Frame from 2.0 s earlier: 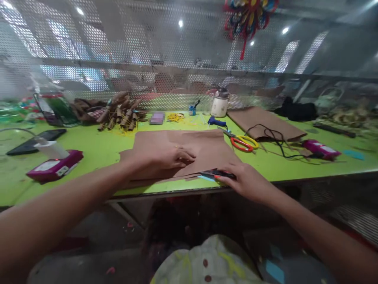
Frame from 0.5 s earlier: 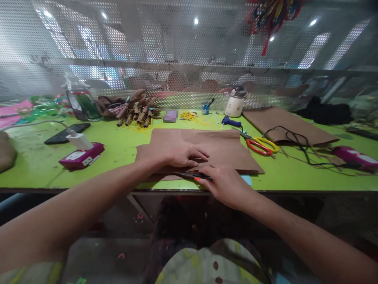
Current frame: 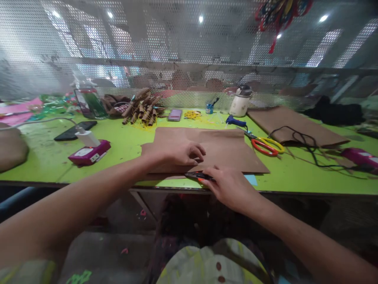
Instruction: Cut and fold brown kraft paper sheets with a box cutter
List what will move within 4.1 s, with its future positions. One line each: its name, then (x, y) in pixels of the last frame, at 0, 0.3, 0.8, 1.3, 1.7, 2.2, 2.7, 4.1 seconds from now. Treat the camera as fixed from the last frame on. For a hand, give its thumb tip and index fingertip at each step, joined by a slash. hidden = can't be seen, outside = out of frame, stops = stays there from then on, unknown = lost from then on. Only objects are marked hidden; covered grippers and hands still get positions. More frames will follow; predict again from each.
orange and black box cutter: (202, 177) (205, 176) (198, 176) (200, 177) (188, 175) (181, 175) (171, 174) (266, 142)
left hand: (197, 164)/(202, 164) (174, 166)/(181, 166) (166, 170)/(178, 164) (166, 168)/(179, 165) (165, 168)/(178, 165) (164, 167)/(178, 165) (165, 167)/(178, 164) (189, 170)/(187, 161)
right hand: (203, 179)/(204, 178) (207, 180)/(207, 178) (199, 180)/(200, 179) (200, 180)/(200, 178) (189, 179)/(190, 177) (184, 179)/(187, 179) (174, 179)/(177, 178) (267, 145)/(265, 139)

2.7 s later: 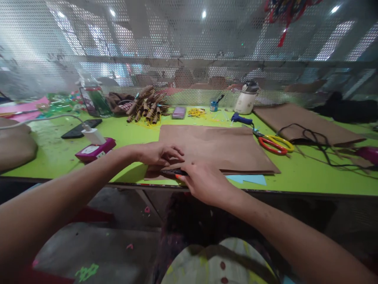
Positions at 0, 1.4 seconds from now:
orange and black box cutter: (177, 172) (275, 139)
left hand: (171, 165)/(184, 162) (196, 168)/(192, 159)
right hand: (181, 177)/(183, 176) (276, 143)/(274, 137)

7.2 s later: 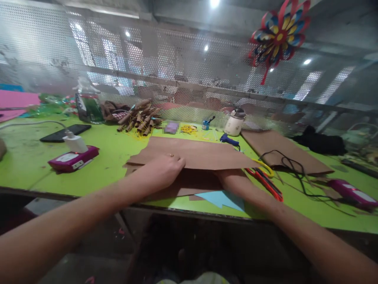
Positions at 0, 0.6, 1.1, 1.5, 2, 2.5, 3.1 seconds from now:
folded brown kraft paper sheet: (192, 155) (190, 162) (191, 159) (187, 150) (193, 152) (193, 175) (190, 151)
left hand: (175, 167)/(180, 167) (175, 181)/(185, 173) (182, 185)/(198, 173) (182, 188)/(186, 186) (177, 185)/(189, 182) (176, 183)/(190, 177) (176, 187)/(183, 188)
right hand: (213, 167)/(209, 157) (232, 195)/(226, 177) (234, 173)/(231, 179) (230, 141)/(231, 150) (217, 126)/(216, 122) (238, 168)/(229, 149) (204, 138)/(201, 121)

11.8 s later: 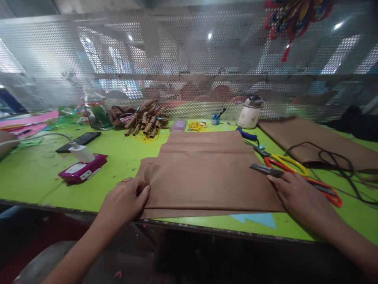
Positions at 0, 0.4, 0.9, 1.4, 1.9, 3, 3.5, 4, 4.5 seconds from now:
left hand: (147, 187)/(143, 194) (148, 185)/(143, 192) (153, 185)/(162, 174) (184, 189)/(172, 190) (211, 192)/(202, 180) (215, 195)/(218, 184) (216, 194)/(218, 183) (217, 199)/(220, 188) (210, 240)/(211, 208)
right hand: (274, 186)/(266, 178) (273, 184)/(268, 179) (275, 183)/(268, 179) (274, 182)/(270, 182) (274, 181)/(271, 183) (224, 233)/(219, 200) (281, 233)/(282, 207) (232, 236)/(227, 203) (219, 245)/(215, 210)

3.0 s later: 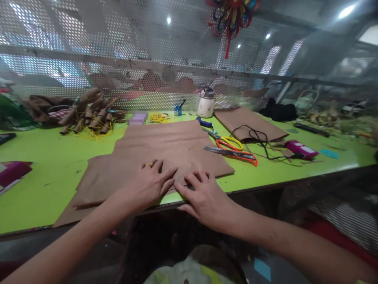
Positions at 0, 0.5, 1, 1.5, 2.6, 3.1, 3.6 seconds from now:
left hand: (173, 180)/(177, 171) (174, 179)/(177, 170) (175, 183)/(179, 173) (167, 218)/(168, 192) (135, 204)/(130, 198) (169, 177)/(173, 164) (167, 176)/(172, 163)
right hand: (180, 209)/(175, 184) (222, 195)/(224, 177) (184, 208)/(181, 183) (177, 220)/(173, 193) (172, 215)/(160, 192) (209, 203)/(210, 179) (229, 154)/(222, 148)

